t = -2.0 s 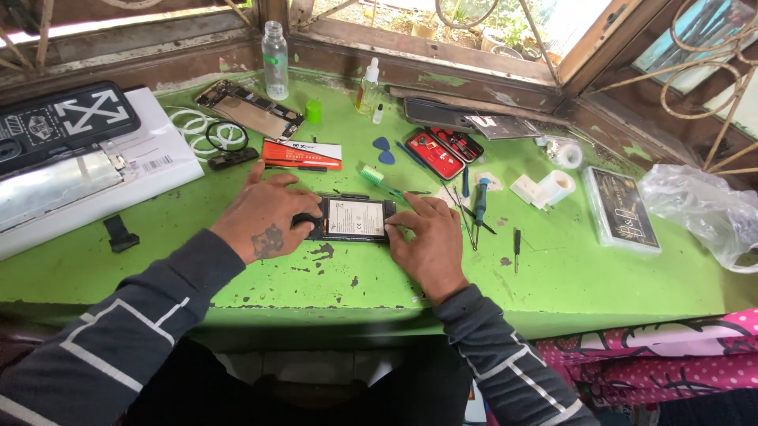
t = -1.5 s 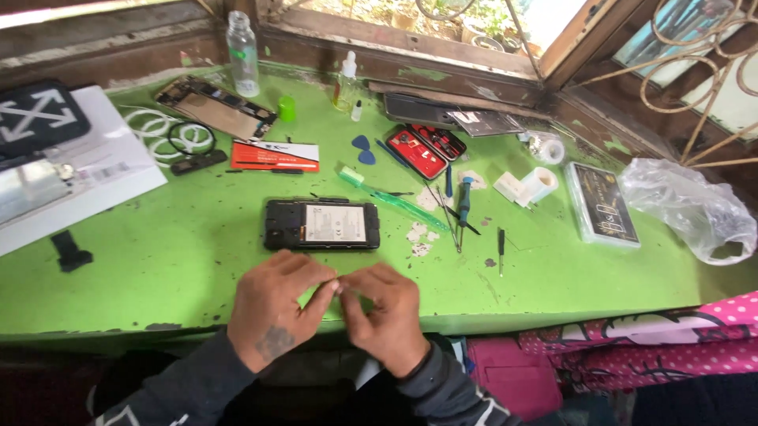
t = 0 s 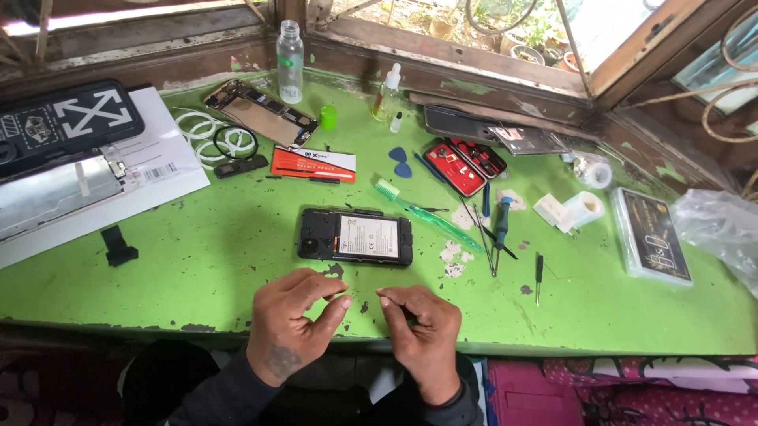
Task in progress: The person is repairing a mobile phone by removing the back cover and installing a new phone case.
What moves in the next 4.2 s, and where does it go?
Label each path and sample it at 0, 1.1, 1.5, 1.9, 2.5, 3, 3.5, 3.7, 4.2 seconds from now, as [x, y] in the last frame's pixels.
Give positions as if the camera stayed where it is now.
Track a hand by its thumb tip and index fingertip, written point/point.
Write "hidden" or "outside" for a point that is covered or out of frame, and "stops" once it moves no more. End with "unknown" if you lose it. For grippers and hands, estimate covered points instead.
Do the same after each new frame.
purple phone back cover: [528, 140] [524, 134] [487, 201] [374, 281] [362, 295] [358, 302] [320, 310] [321, 312] [314, 318]
clear plastic sleeve with white label: [525, 140] [519, 134] [492, 201] [376, 281] [364, 298] [358, 303] [317, 308] [318, 310] [313, 316]
left hand: [349, 297]/[345, 289] [347, 292]/[343, 294] [334, 299]/[336, 278] [310, 286]/[309, 306] [291, 273]/[307, 273] [291, 283]/[296, 253] [289, 280]/[285, 223] [290, 281]/[291, 229] [276, 259]/[292, 247]
right hand: [384, 298]/[379, 294] [526, 156]/[514, 150] [529, 217]/[533, 207] [419, 287]/[423, 271] [385, 325]/[384, 301] [375, 320]/[368, 317] [340, 342]/[337, 309] [319, 385]/[333, 312] [359, 334]/[363, 297]

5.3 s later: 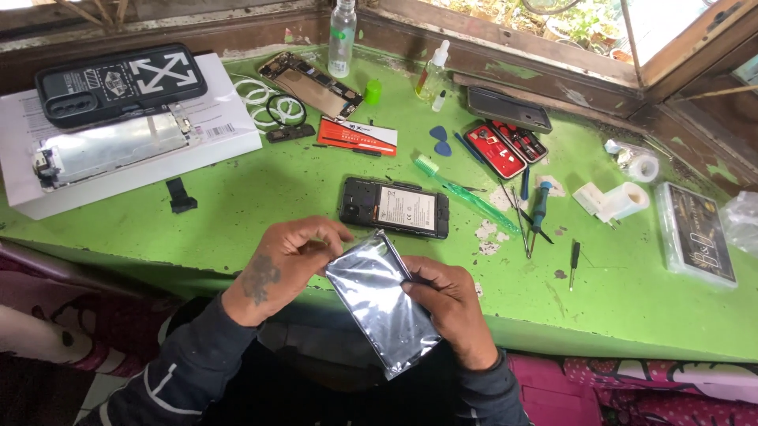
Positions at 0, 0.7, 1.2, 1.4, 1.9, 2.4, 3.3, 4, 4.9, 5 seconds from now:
purple phone back cover: [381, 303] [381, 305] [359, 259] [357, 258] [342, 243] [336, 255] [373, 222] [365, 227] stops
clear plastic sleeve with white label: [381, 303] [381, 305] [359, 259] [357, 258] [342, 243] [336, 255] [373, 222] [365, 227] stops
left hand: [335, 250]/[341, 260] [343, 265]/[347, 264] [312, 223]/[313, 234] [308, 218]/[315, 228] [284, 209]/[286, 209] [283, 215]/[287, 226] [304, 216]/[304, 210] [300, 208]/[291, 192] [300, 196]/[297, 185] [293, 198]/[299, 185]
right hand: [405, 285]/[390, 260] [397, 288]/[379, 265] [399, 287]/[394, 244] [409, 278]/[400, 241] [401, 270]/[397, 267] [420, 268]/[420, 276] [428, 252]/[429, 286] [418, 258]/[412, 288] [408, 270]/[411, 298] [411, 267]/[414, 300]

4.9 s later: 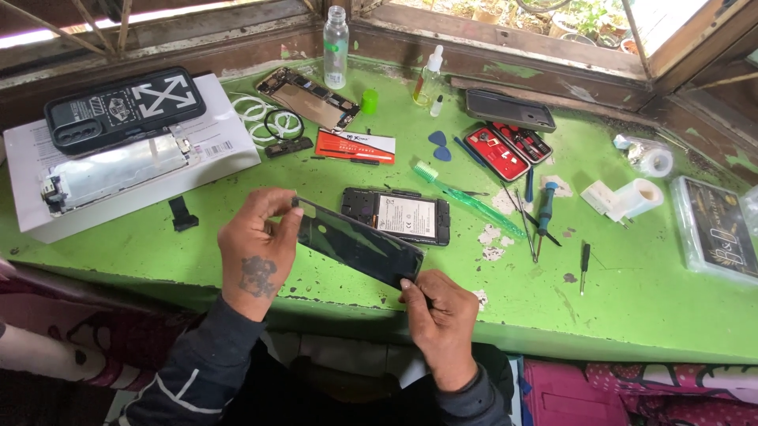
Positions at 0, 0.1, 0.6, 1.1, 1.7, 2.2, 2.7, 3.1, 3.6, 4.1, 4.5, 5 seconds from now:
purple phone back cover: [358, 243] [359, 242] [358, 244] [357, 247] [356, 255] [363, 258] [366, 253] [366, 255] [368, 254] [363, 255] [366, 254] [363, 249]
clear plastic sleeve with white label: [358, 243] [359, 242] [356, 244] [355, 248] [355, 255] [361, 260] [363, 254] [363, 256] [365, 256] [361, 257] [366, 255] [362, 250]
left hand: [297, 210]/[294, 199] [290, 213]/[296, 199] [293, 223]/[278, 213] [295, 213]/[292, 215] [285, 222]/[286, 228] [300, 226]/[302, 237] [299, 232]/[307, 230] [302, 237]/[292, 220] [301, 238]/[303, 219] [298, 217]/[298, 225] [310, 215]/[310, 219] [291, 220]/[297, 215]
right hand: [407, 280]/[411, 309] [409, 278]/[414, 311] [415, 273]/[412, 304] [409, 279]/[406, 305] [415, 278]/[416, 312] [404, 279]/[399, 284] [410, 275]/[412, 294] [411, 275]/[411, 297] [413, 274]/[411, 296] [406, 278]/[409, 301] [400, 281]/[398, 293] [402, 277]/[398, 289]

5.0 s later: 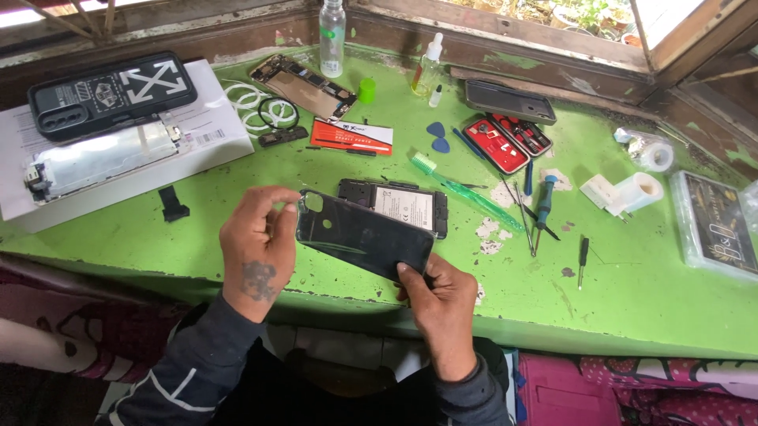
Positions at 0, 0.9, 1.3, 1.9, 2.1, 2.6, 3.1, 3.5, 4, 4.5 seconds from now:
purple phone back cover: [362, 237] [349, 258] [337, 263] [302, 210] [306, 206] [304, 205] [292, 167] [339, 163] [390, 233] [382, 275]
clear plastic sleeve with white label: [362, 237] [354, 259] [348, 266] [503, 210] [485, 164] [427, 84] [406, 99] stops
left hand: [290, 206]/[296, 201] [293, 217]/[285, 192] [285, 214]/[283, 183] [238, 197]/[241, 177] [239, 201]/[245, 182] [233, 196]/[234, 179] [223, 193]/[218, 174] [266, 177]/[266, 159] [330, 204]/[336, 189] [318, 256]/[319, 229]
right hand: [402, 266]/[398, 278] [416, 255]/[440, 294] [404, 269]/[416, 310] [571, 256]/[554, 275] [567, 213]/[559, 210] [470, 109]/[469, 103] [518, 113]/[540, 99] [479, 168]/[460, 150] [448, 244]/[439, 239] [435, 298]/[427, 282]

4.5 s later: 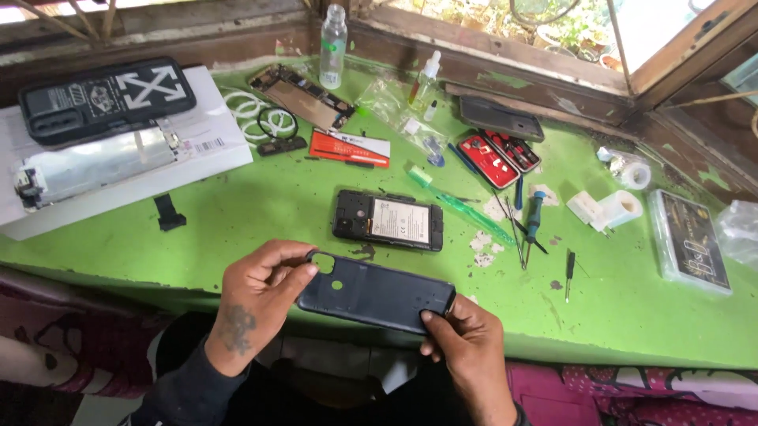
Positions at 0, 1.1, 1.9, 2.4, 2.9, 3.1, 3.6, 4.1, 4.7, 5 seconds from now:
purple phone back cover: [374, 293] [399, 218] [385, 219] [390, 221] [402, 231] [401, 230] [389, 233] [400, 251] [442, 274] [439, 286]
left hand: [311, 275]/[313, 248] [342, 192]/[343, 184] [318, 210]/[321, 208] [321, 213]/[325, 206] [343, 216]/[346, 211] [341, 213]/[343, 210] [346, 238]/[344, 205] [352, 259]/[347, 237] [330, 242]/[347, 224] [309, 166]/[309, 150]
right hand: [426, 316]/[418, 300] [459, 224]/[454, 218] [442, 227]/[444, 224] [449, 225]/[451, 223] [464, 232]/[465, 228] [469, 234]/[467, 229] [445, 248]/[445, 221] [455, 244]/[443, 235] [491, 280]/[487, 248] [489, 283]/[484, 251]

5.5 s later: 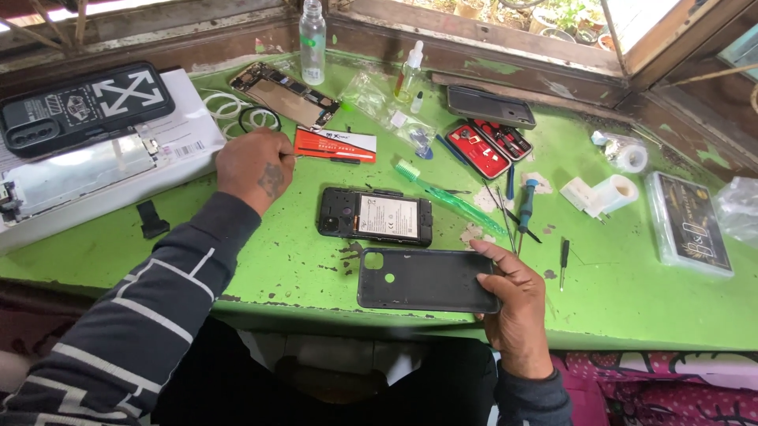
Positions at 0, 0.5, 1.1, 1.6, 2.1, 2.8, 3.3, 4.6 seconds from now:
purple phone back cover: [428, 279] [431, 280] [424, 291] [416, 290] [413, 289] [413, 288] [415, 288] [420, 291]
small dark side-button strip: [295, 156] [315, 184] [358, 244] [354, 249] [362, 247] [377, 266] hidden hidden
left hand: [283, 153]/[290, 169] [302, 174]/[301, 179] [362, 247]/[383, 222] [355, 246]/[372, 229] [360, 250]/[366, 241] [365, 261]/[372, 260] [372, 262]/[376, 261] [377, 260]/[387, 259]
right hand: [480, 275]/[473, 243] [484, 275]/[477, 244] [479, 281]/[473, 244] [469, 280]/[461, 246] [466, 278]/[458, 244] [467, 284]/[464, 246] [470, 285]/[466, 247] [476, 282]/[468, 243]

